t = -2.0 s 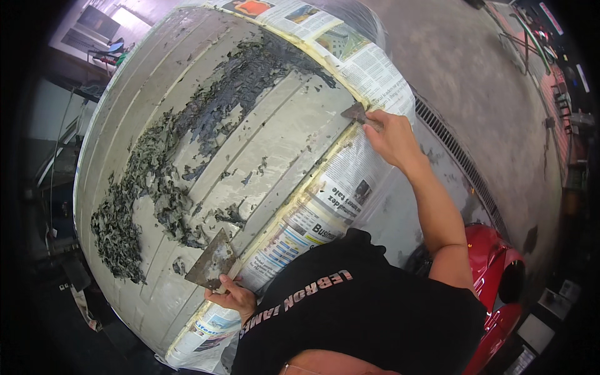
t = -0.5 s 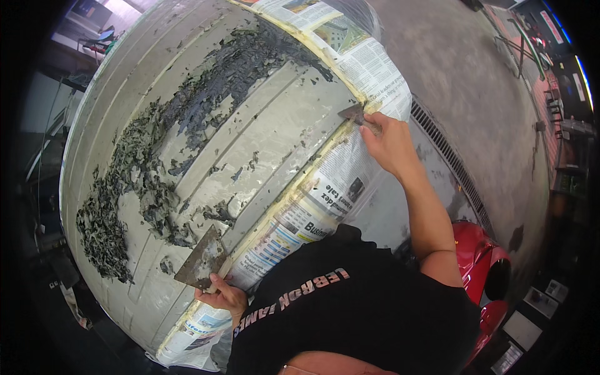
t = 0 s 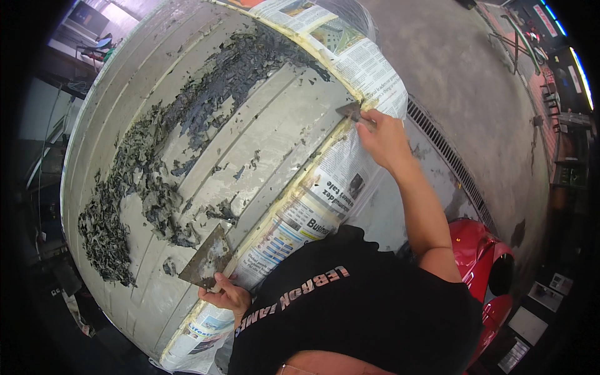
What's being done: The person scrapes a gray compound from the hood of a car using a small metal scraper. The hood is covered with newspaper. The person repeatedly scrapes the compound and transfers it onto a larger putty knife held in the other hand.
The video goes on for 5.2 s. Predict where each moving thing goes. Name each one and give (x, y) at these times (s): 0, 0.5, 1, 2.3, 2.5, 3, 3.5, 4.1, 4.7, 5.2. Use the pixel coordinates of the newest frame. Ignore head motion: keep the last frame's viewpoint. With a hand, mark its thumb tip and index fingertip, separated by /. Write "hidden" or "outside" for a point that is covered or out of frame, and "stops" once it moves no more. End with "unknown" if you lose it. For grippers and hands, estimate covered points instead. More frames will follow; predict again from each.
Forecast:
small metal scraper: (353, 112) (345, 114) (368, 99) (365, 98) (361, 100) (370, 85) (344, 125) (354, 116) (356, 113) (355, 112)
wide putty knife: (209, 260) (205, 261) (206, 262) (205, 261) (206, 260) (203, 262) (200, 261) stops
right hand: (361, 122)/(365, 111) (357, 127)/(359, 114) (380, 111)/(379, 99) (378, 97)/(380, 94) (373, 100)/(376, 96) (385, 97)/(387, 91) (351, 141)/(354, 135) (355, 130)/(355, 133) (359, 124)/(360, 128) (355, 125)/(357, 129)

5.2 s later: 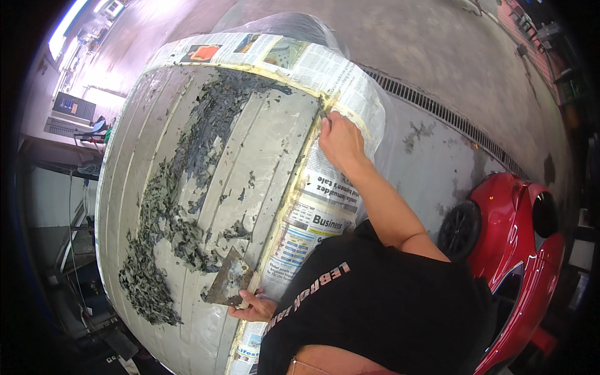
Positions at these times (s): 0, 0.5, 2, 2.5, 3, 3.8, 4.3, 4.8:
small metal scraper: (323, 111) (325, 108) (326, 102) (333, 94) (343, 95) (320, 76) (322, 90) (319, 88)
right hand: (327, 122)/(332, 125) (329, 117)/(334, 121) (331, 111)/(336, 116) (338, 103)/(341, 107) (354, 99)/(355, 102) (329, 79)/(336, 80) (335, 90)/(333, 82) (329, 83)/(328, 77)

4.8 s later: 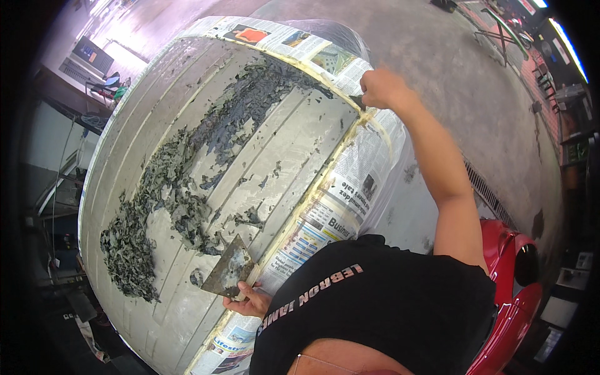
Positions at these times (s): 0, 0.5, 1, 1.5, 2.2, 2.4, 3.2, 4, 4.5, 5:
small metal scraper: (359, 100) (353, 103) (350, 105) (347, 102) (349, 90) (366, 97) (368, 112) (370, 107) (350, 110) (339, 99)
right hand: (370, 98)/(370, 93) (364, 99)/(362, 96) (361, 101)/(360, 95) (358, 99)/(358, 96) (364, 92)/(366, 88) (377, 104)/(377, 98) (378, 117)/(380, 112) (376, 114)/(379, 108) (362, 112)/(363, 108) (352, 101)/(355, 98)

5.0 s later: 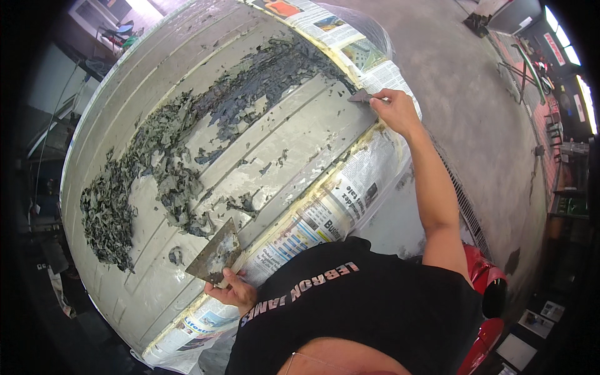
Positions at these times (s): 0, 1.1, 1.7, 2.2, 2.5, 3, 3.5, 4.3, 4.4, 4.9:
small metal scraper: (363, 97) (360, 100) (356, 95) (354, 88) (359, 97) (348, 87) (362, 100) (349, 85) (343, 82) (359, 97)
right hand: (376, 102)/(378, 100) (374, 106)/(373, 101) (372, 102)/(372, 95) (366, 95)/(368, 88) (374, 103)/(375, 97) (365, 93)/(366, 87) (375, 102)/(375, 96) (365, 91)/(365, 84) (358, 84)/(357, 79) (373, 102)/(372, 96)

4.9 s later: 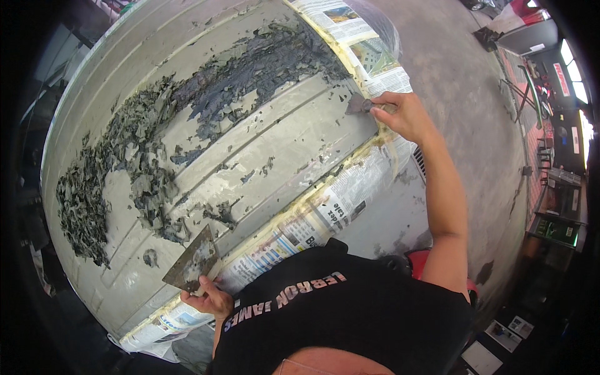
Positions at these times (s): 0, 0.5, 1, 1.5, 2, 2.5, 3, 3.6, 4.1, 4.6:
small metal scraper: (361, 104) (351, 90) (363, 98) (352, 92) (352, 91) (356, 113) (354, 96) (332, 118) (348, 96) (351, 104)
right hand: (376, 113)/(376, 105) (368, 99)/(368, 91) (376, 101)/(378, 92) (369, 97)/(369, 87) (368, 98)/(369, 91) (367, 117)/(371, 109) (364, 104)/(368, 99) (345, 127)/(349, 118) (360, 100)/(365, 95) (362, 112)/(366, 106)

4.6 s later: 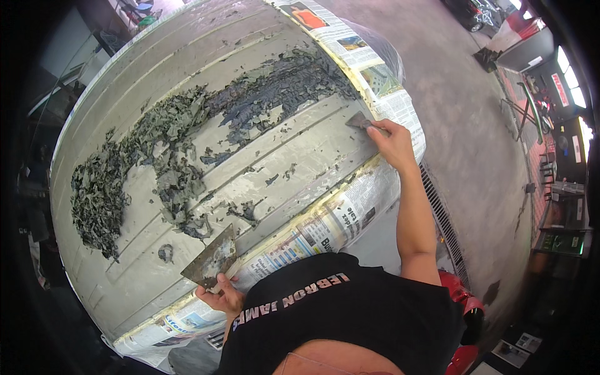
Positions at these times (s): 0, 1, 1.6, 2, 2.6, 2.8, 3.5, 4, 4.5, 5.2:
small metal scraper: (361, 122) (288, 58) (373, 125) (359, 113) (364, 105) stops
right hand: (371, 129)/(374, 124) (304, 60)/(308, 50) (385, 133)/(386, 127) (368, 120)/(369, 115) (374, 115)/(375, 107) (371, 117)/(373, 110) (370, 116)/(372, 107) (370, 116)/(374, 108) (372, 116)/(375, 107) (371, 114)/(375, 103)

